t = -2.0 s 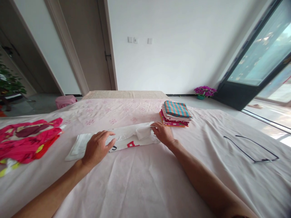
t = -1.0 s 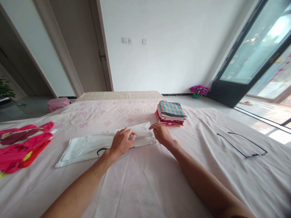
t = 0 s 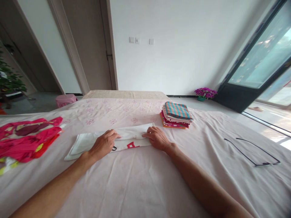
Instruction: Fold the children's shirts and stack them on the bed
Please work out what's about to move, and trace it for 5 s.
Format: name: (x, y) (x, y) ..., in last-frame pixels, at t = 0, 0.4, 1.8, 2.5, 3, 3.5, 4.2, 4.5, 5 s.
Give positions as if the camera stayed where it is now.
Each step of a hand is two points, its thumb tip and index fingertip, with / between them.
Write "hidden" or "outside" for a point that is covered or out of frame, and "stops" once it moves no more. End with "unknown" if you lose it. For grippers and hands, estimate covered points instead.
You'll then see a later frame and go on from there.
white shirt with red and black print: (121, 138) (116, 139) (122, 138) (117, 139) (117, 140) (117, 139) (116, 139) (115, 140) (122, 139)
left hand: (112, 141)/(121, 138) (110, 134)/(113, 132) (123, 137)/(125, 129) (90, 137)/(87, 131) (87, 138)/(85, 132) (80, 140)/(76, 131) (79, 142)/(73, 147) unknown
right hand: (151, 138)/(142, 137) (146, 128)/(141, 125) (130, 136)/(129, 127) (143, 135)/(143, 126) (144, 135)/(144, 126) (143, 135)/(144, 126) (143, 134)/(144, 126) (134, 141)/(131, 130) (132, 144)/(130, 134)

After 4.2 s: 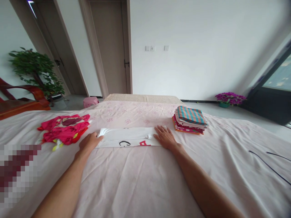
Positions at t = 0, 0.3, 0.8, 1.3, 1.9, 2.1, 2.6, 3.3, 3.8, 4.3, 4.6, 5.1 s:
white shirt with red and black print: (130, 137) (130, 136) (135, 136) (143, 135) (143, 136) (144, 136) (146, 137) (149, 136) (145, 137) (142, 136) (140, 135) (141, 134)
right hand: (154, 135)/(155, 128) (146, 140)/(144, 130) (144, 142)/(142, 133) (145, 142)/(143, 133) (148, 139)/(143, 134) (149, 139)/(143, 134) (149, 136)/(145, 135) (169, 130)/(166, 129) (157, 132)/(153, 130) (146, 142)/(143, 133) (141, 147)/(138, 138) (143, 143)/(139, 139)

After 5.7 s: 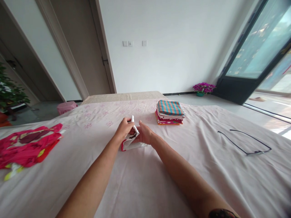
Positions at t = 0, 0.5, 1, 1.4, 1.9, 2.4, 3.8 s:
left hand: (136, 123)/(133, 120) (126, 129)/(128, 125) (139, 138)/(136, 129) (138, 139)/(137, 130) (139, 143)/(140, 137) (134, 142)/(138, 138) (131, 133)/(131, 131)
right hand: (139, 120)/(130, 130) (136, 131)/(134, 131) (144, 134)/(143, 130) (141, 131)/(142, 127) (148, 132)/(146, 129) (152, 143)/(149, 140) (149, 143)/(143, 141)

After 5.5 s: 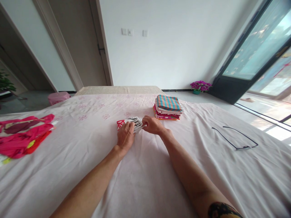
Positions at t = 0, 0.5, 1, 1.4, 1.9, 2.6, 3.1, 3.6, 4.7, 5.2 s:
left hand: (132, 130)/(135, 126) (133, 133)/(140, 129) (137, 132)/(140, 131) (134, 131)/(133, 123) (133, 129)/(132, 123) (132, 131)/(134, 130) (132, 128)/(132, 127) (130, 127)/(130, 126) (135, 135)/(140, 127) (135, 131)/(139, 129)
right hand: (145, 127)/(143, 126) (147, 130)/(145, 128) (139, 122)/(143, 125) (142, 123)/(144, 125) (142, 122)/(142, 120) (148, 133)/(144, 130) (146, 135)/(144, 133) (142, 131)/(142, 132) unknown

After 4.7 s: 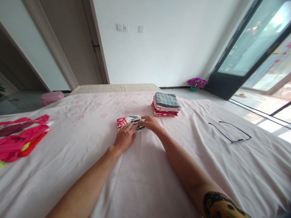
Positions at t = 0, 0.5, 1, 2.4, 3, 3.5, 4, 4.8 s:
white shirt with red and black print: (132, 122) (134, 123) (131, 126) (130, 126) (138, 116) (164, 87) (167, 94) (167, 97)
left hand: (135, 132)/(139, 124) (134, 129)/(138, 127) (133, 131)/(132, 121) (113, 137)/(114, 130) stops

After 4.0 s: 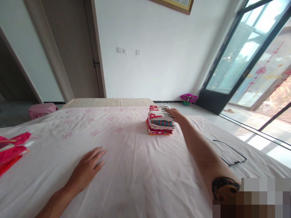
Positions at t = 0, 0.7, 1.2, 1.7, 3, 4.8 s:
pink shirt with cartoon print: (10, 149) (10, 149) (10, 149) (10, 149) (69, 146) (110, 154)
left hand: (102, 161)/(105, 151) (103, 161)/(106, 151) (103, 161)/(106, 151) (100, 161)/(104, 151) (58, 138)/(64, 135) (62, 154)/(65, 150)
right hand: (164, 108)/(165, 111) (166, 109)/(168, 110) (153, 118)/(150, 113) unknown

